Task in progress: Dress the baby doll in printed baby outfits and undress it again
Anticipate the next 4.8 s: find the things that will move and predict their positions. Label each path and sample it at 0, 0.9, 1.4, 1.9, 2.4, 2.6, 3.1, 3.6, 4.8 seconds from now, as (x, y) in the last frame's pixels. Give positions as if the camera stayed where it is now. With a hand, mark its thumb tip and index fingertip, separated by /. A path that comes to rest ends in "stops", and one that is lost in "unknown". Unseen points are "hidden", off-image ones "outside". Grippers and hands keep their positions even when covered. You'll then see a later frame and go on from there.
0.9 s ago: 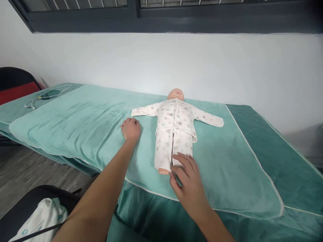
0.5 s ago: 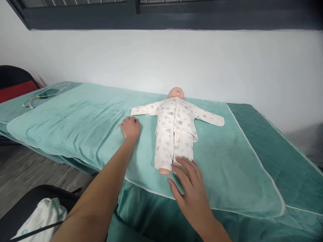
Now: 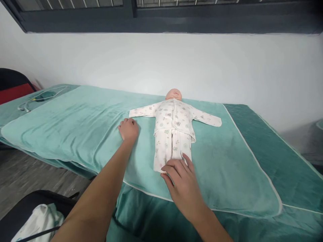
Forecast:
white baby romper with teal print: (40, 223) (40, 223) (58, 203) (79, 180) (189, 145) (232, 122) (240, 155) stops
left hand: (133, 123)/(135, 124) (115, 147)/(118, 140) unknown

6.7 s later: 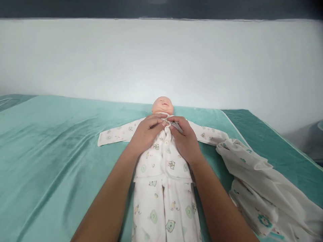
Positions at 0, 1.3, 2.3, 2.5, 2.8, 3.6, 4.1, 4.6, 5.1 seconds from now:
printed baby shirt: (164, 149) (163, 149) (163, 148) (163, 148) (163, 148) (164, 148) (190, 138) (191, 153) (192, 148)
left hand: (166, 123)/(170, 128) (161, 142)/(163, 141) (166, 140)/(167, 148) (167, 141)/(162, 148) (167, 141)/(160, 146) (169, 140)/(160, 145) (128, 126)/(125, 119) (143, 119)/(144, 119) (127, 121)/(132, 112)
right hand: (174, 127)/(167, 121) (168, 134)/(166, 133) (167, 130)/(166, 141) (167, 130)/(165, 140) (167, 130)/(167, 142) (168, 131)/(166, 141) (206, 121)/(210, 120) (182, 121)/(174, 117) (187, 116)/(180, 110)

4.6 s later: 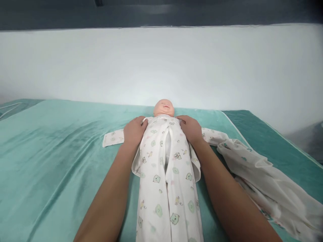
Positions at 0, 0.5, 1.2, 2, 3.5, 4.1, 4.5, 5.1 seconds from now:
baby doll: (165, 139) (165, 139) (164, 142) (167, 143) (168, 138) (170, 141) (166, 145) (156, 138)
printed baby shirt: (193, 153) (187, 144) (132, 150) (131, 150) (197, 153) (207, 149) (211, 149) (213, 148)
left hand: (146, 120)/(147, 121) (131, 123)/(135, 114) (133, 127)/(136, 124) (129, 124)/(132, 122) (134, 131)/(138, 120) (186, 130)/(187, 129) (189, 134)/(190, 129) (175, 122)/(178, 118)
right hand: (183, 122)/(176, 118) (188, 117)/(181, 111) (147, 133)/(145, 125) (138, 133)/(137, 129) (197, 130)/(191, 122) (199, 127)/(195, 124) (200, 127)/(195, 124) (208, 130)/(204, 124)

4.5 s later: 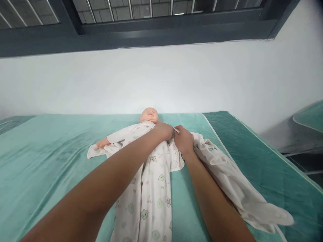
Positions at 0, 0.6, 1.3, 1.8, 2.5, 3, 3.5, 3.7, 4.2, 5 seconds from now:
baby doll: (150, 151) (137, 147) (132, 146) (135, 149) (131, 152) (128, 153) stops
printed baby shirt: (176, 153) (171, 151) (169, 151) (170, 152) (172, 154) (167, 156) stops
printed baby pants: (145, 188) (145, 188) (145, 188) (145, 188) (145, 188) (145, 188) (131, 199) (130, 203) (132, 204) (133, 207)
left hand: (168, 140)/(171, 135) (152, 130)/(156, 126) (147, 128)/(151, 125) (152, 132)/(156, 130) (158, 137)/(160, 133) (119, 141)/(122, 134) (123, 143)/(122, 141) (123, 146)/(119, 149) (117, 151)/(114, 156) (113, 159)/(113, 160)
right hand: (178, 133)/(175, 130) (184, 134)/(180, 129) (186, 134)/(184, 129) (184, 131)/(181, 127) (182, 131)/(183, 126) (161, 137)/(162, 129) (135, 137)/(141, 132) (133, 140)/(142, 142) (153, 145)/(160, 155) (143, 168)/(156, 168)

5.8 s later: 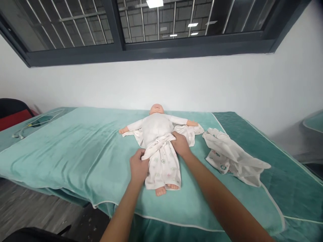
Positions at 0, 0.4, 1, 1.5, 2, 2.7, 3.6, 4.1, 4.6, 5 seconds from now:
printed baby pants: (163, 162) (163, 162) (164, 166) (161, 157) (161, 152) (160, 157) (162, 157) (162, 166) (157, 197) outside
left hand: (148, 155)/(148, 155) (155, 155)/(146, 141) (155, 154)/(147, 140) (154, 144)/(148, 133) (152, 141)/(147, 136) (150, 156)/(149, 161) (159, 169)/(151, 154) (153, 175)/(146, 170) (138, 205)/(137, 191) unknown
right hand: (172, 139)/(172, 140) (171, 138)/(170, 140) (170, 158)/(168, 157) (165, 145)/(164, 143) (166, 142)/(165, 140) (168, 152)/(172, 157) (163, 170)/(168, 160) (167, 174)/(175, 170) (168, 205)/(171, 197) (173, 200)/(205, 201)

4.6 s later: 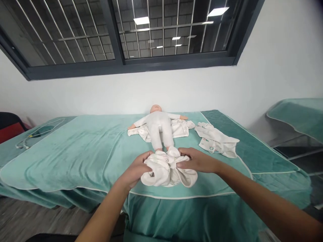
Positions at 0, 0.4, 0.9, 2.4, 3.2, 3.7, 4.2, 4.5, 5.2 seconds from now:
baby doll: (158, 121) (158, 121) (158, 121) (157, 123) (126, 123) (121, 125) stops
printed baby shirt: (179, 128) (179, 128) (179, 128) (179, 128) (179, 128) (179, 128) (167, 133) (181, 134) (188, 126)
printed baby pants: (168, 169) (170, 177) (185, 165) (136, 147) (136, 147) (136, 147) (142, 151) (163, 143) (184, 133)
left hand: (158, 170)/(155, 163) (150, 193)/(158, 170) (166, 141)/(156, 147) (155, 129)/(154, 129) (121, 119)/(124, 124) (110, 126)/(107, 127) (146, 143)/(145, 141) (172, 141)/(175, 139) (183, 127)/(182, 117)
right hand: (178, 164)/(178, 163) (182, 141)/(197, 147) (193, 129)/(215, 136) (161, 112)/(166, 109) (132, 111)/(138, 112) (136, 113)/(139, 118) (165, 128)/(169, 126) (173, 130)/(177, 130) (181, 144)/(174, 139)

